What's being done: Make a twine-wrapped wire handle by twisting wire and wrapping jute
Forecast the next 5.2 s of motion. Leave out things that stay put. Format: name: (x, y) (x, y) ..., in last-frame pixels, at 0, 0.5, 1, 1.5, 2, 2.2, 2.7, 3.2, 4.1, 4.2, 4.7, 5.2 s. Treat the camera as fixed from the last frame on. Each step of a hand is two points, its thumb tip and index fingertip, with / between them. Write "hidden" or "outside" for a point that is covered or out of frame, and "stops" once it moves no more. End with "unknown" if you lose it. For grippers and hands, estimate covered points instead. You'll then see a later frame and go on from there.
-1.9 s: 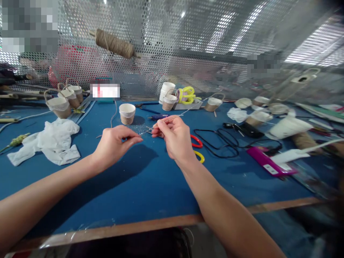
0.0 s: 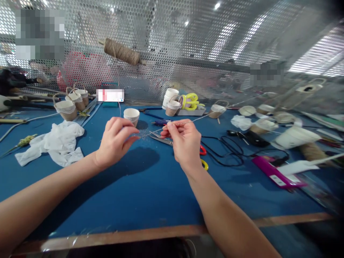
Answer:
left hand: (138, 137)/(138, 133) (141, 147)/(142, 147) (143, 147)/(144, 147) (143, 139)/(141, 142) (140, 143)/(143, 142) (142, 145)/(143, 144) (143, 142)/(142, 135) (140, 148)/(140, 147) (138, 143)/(144, 138) (136, 142)/(145, 143) (139, 144)/(143, 143) (141, 145)/(144, 140)

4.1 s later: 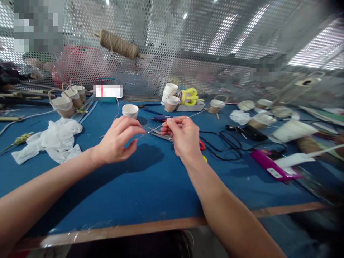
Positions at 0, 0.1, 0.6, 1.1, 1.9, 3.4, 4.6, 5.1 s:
left hand: (138, 139)/(144, 134) (136, 138)/(144, 138) (138, 139)/(142, 139) (141, 140)/(143, 136) (139, 141)/(141, 139) (139, 133)/(137, 137) (138, 141)/(141, 141) (145, 141)/(141, 145)

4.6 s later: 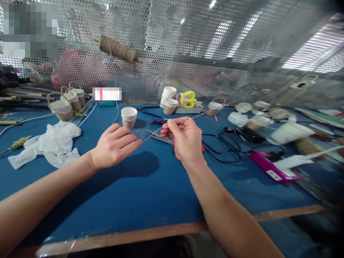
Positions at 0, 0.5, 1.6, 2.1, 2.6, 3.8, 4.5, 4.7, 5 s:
thin twisted silver wire: (174, 123) (173, 121) (172, 120) (172, 123) (172, 123) (179, 113) stops
left hand: (137, 144)/(139, 145) (144, 145)/(140, 149) (140, 142)/(137, 149) (140, 141)/(136, 148) (137, 142)/(143, 141) (144, 141)/(139, 140) (140, 140)/(139, 141) (141, 139)/(138, 143) (142, 141)/(140, 137)
right hand: (168, 120)/(172, 123) (170, 119)/(173, 124) (155, 126)/(159, 129) (155, 126)/(158, 130) (156, 126)/(160, 129) (159, 126)/(166, 129) stops

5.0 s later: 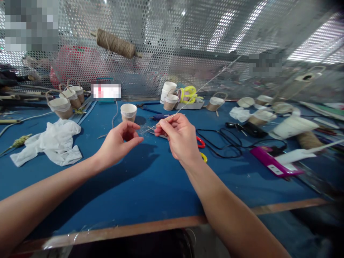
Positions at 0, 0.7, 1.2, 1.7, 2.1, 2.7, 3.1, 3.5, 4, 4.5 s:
thin twisted silver wire: (178, 109) (176, 109) (178, 110) (173, 112) (176, 111) (180, 109) (182, 107) (187, 106) (161, 112) (165, 105)
left hand: (142, 137)/(140, 133) (140, 134)/(137, 138) (142, 141)/(141, 137) (137, 143)/(141, 146) (140, 136)/(136, 140) (142, 136)/(138, 139) (143, 138)/(139, 143) (143, 134)/(139, 139) (147, 140)/(139, 149) (151, 146)/(140, 155)
right hand: (160, 120)/(166, 123) (158, 122)/(164, 126) (159, 121)/(165, 124) (156, 124)/(162, 126) (158, 122)/(165, 126) (159, 120)/(165, 125) (159, 121)/(166, 126) (161, 120)/(166, 124) (152, 126)/(156, 130) (152, 128)/(155, 132)

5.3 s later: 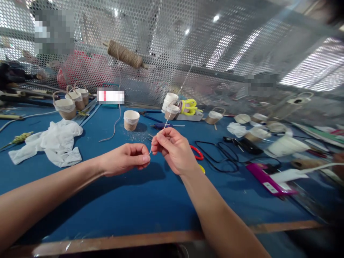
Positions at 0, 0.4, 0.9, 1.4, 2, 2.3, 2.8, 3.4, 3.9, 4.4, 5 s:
thin twisted silver wire: (168, 120) (168, 121) (166, 120) (175, 130) (172, 129) (173, 131) (171, 131) (167, 131) (167, 132) (168, 128) (163, 125)
left hand: (153, 158)/(144, 162) (153, 160)/(144, 163) (152, 152)/(145, 160) (150, 153)/(146, 161) (148, 151)/(144, 162) (148, 151)/(143, 163) (146, 151)/(145, 162) (147, 151)/(144, 161) (144, 153)/(138, 158) (142, 155)/(136, 159) (153, 148)/(148, 157)
right hand: (157, 134)/(161, 139) (158, 134)/(161, 139) (152, 138)/(154, 141) (151, 139)/(154, 142) (152, 137)/(153, 141) (152, 138)/(154, 142) (150, 139)/(154, 144) (147, 141)/(152, 143) (151, 136)/(154, 140) (164, 128)/(166, 131) (147, 140)/(154, 141)

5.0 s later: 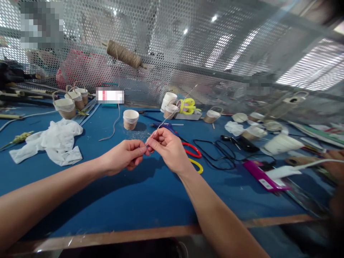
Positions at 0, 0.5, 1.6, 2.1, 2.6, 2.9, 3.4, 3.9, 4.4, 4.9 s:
thin twisted silver wire: (162, 123) (163, 122) (166, 126) (172, 128) (175, 130) (176, 131) (173, 127) (168, 131) (165, 127) (162, 130)
left hand: (152, 146)/(147, 155) (146, 150)/(142, 159) (143, 146)/(141, 154) (144, 144)/(144, 147) (143, 140)/(143, 146) (143, 140)/(143, 147) (142, 142)/(144, 142) (143, 142)/(142, 150) (141, 146)/(142, 151) (142, 149)/(142, 156)
right hand: (147, 139)/(154, 139) (146, 140)/(152, 141) (150, 135)/(152, 137) (150, 133)/(152, 137) (151, 134)/(153, 137) (152, 133)/(153, 137) (155, 130)/(156, 133) (150, 133)/(153, 136) (155, 131)/(155, 134) (158, 129)/(159, 131)

